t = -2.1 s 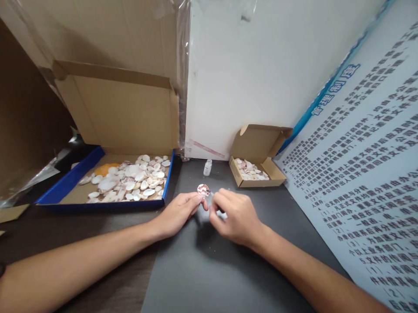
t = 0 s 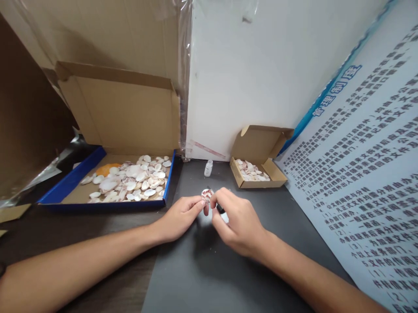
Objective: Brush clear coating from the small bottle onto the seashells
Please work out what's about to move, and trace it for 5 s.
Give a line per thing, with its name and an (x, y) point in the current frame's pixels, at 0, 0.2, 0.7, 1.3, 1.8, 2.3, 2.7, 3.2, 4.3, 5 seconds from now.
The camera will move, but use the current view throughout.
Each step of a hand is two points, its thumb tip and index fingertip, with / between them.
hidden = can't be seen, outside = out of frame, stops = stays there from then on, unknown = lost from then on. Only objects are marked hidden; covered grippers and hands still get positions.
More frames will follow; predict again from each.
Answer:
red-and-white speckled seashell: (207, 195) (207, 194) (207, 195) (204, 191) (202, 188) (201, 189) (201, 188) (200, 186) stops
small brush with black cap handle: (217, 204) (216, 204) (215, 209) (213, 211) (205, 206) (206, 204) (214, 205) (210, 207) (209, 201) (206, 204)
left hand: (208, 201)/(203, 216) (207, 201)/(202, 216) (208, 201)/(202, 216) (204, 196)/(197, 210) (201, 191)/(197, 207) (201, 191)/(196, 207) (201, 190)/(196, 207) (200, 189)/(195, 205) stops
right hand: (214, 212)/(212, 216) (215, 214)/(212, 216) (217, 213)/(212, 214) (215, 215)/(212, 218) (212, 218)/(210, 220) (212, 216)/(210, 218) (217, 214)/(213, 211) (213, 215)/(211, 212) (208, 213)/(205, 211) (208, 215)/(203, 217)

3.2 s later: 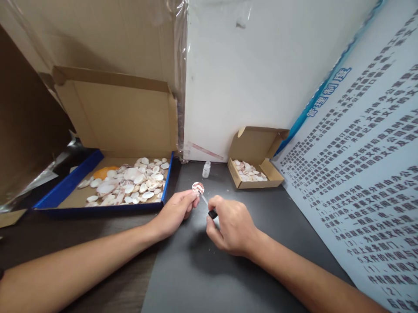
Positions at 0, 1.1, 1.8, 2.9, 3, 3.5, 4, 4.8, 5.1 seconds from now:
small brush with black cap handle: (208, 208) (207, 202) (205, 205) (206, 207) (209, 204) (220, 199) (214, 204) (206, 209) (203, 211)
right hand: (211, 216)/(209, 213) (206, 214)/(203, 212) (207, 216)/(202, 218) (208, 221)/(203, 222) (211, 219)/(205, 221) (216, 204)/(210, 193) (213, 207)/(208, 199) (208, 214)/(201, 210) (206, 218)/(200, 214)

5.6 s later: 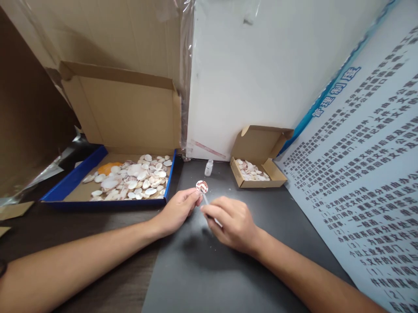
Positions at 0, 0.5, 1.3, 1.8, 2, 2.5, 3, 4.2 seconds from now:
small brush with black cap handle: (208, 205) (213, 202) (209, 202) (204, 209) (208, 203) (211, 199) (211, 199) (214, 198)

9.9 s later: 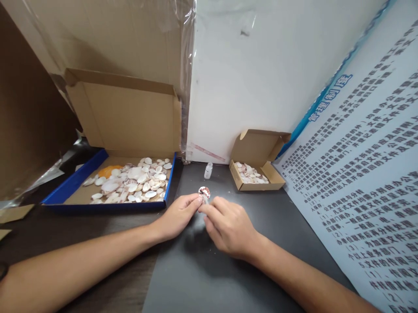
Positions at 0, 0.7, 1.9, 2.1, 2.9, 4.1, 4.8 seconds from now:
small brush with black cap handle: (207, 203) (213, 200) (214, 201) (208, 202) (207, 207) (205, 213) (211, 202)

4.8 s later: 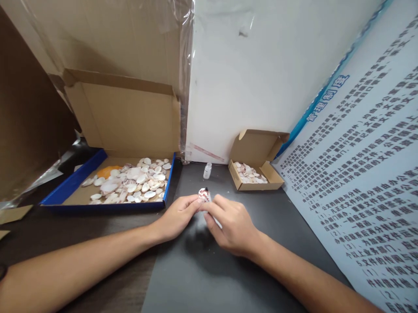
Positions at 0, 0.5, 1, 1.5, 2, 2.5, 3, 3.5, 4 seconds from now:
small brush with black cap handle: (210, 202) (205, 212) (212, 201) (208, 207) (211, 209) (211, 203) (206, 209) (210, 205) (209, 203)
left hand: (205, 200)/(203, 213) (205, 199)/(200, 213) (203, 198)/(195, 211) stops
right hand: (207, 218)/(200, 216) (205, 223)/(200, 222) (206, 218)/(202, 217) (205, 221)/(206, 225) (205, 221)/(205, 224) (205, 220)/(206, 224) (206, 219)/(205, 223) (206, 218)/(204, 220) (205, 220)/(199, 218)

